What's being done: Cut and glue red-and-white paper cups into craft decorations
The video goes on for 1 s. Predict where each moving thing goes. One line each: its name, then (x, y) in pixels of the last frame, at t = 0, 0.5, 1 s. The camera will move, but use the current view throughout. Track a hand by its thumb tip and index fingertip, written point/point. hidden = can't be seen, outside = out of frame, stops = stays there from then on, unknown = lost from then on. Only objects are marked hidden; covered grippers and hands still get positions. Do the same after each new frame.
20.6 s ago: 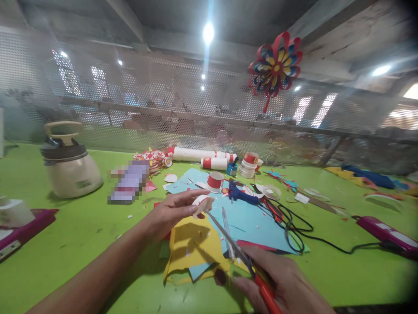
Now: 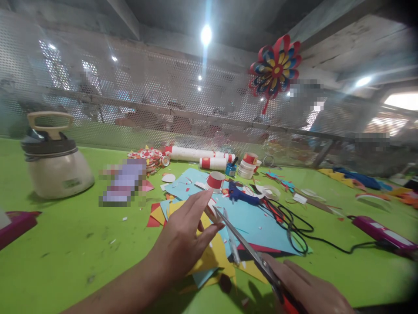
round white paper cup base: (212, 212) (216, 215) (222, 224)
left hand: (215, 220)/(216, 193) (220, 230)/(224, 196) (226, 240)/(230, 209)

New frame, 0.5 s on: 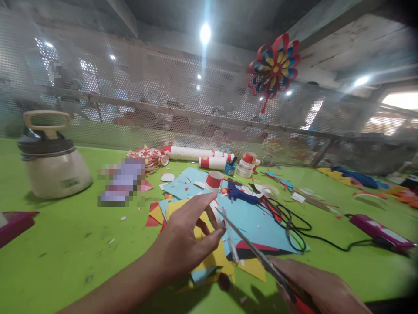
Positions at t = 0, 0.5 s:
round white paper cup base: (215, 214) (220, 223)
left hand: (218, 229)/(222, 195) (224, 239)/(228, 208)

